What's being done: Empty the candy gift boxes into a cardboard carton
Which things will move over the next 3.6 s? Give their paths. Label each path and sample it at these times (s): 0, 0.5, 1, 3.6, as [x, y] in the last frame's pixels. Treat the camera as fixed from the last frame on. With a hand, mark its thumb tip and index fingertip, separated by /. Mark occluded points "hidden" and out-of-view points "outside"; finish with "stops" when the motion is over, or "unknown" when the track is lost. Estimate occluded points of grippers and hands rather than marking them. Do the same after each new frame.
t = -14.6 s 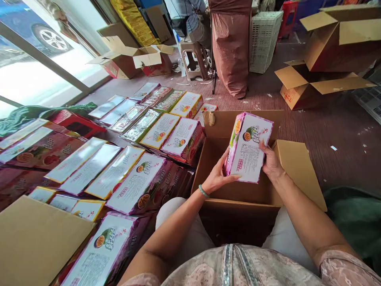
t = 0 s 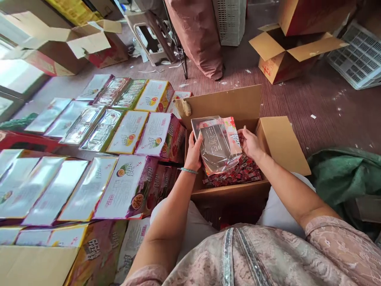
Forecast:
pink candy gift box with clear plastic tray: [218, 144] [242, 156] [214, 140] hidden
left hand: [204, 134]/[200, 130] [232, 152]/[218, 133] [202, 136]/[190, 124] [154, 233]/[134, 241]

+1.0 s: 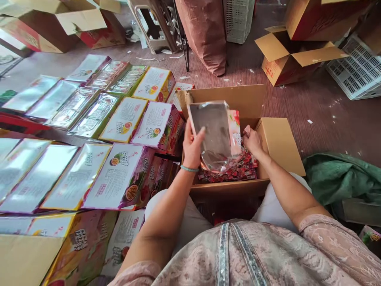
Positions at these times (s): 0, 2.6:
left hand: [204, 130]/[191, 116] [146, 227]/[124, 234]

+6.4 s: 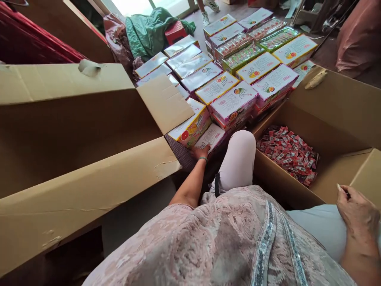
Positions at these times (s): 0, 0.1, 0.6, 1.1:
left hand: [210, 144]/[195, 144] [210, 143]/[194, 143] [218, 150]/[205, 136] [216, 150]/[209, 132]

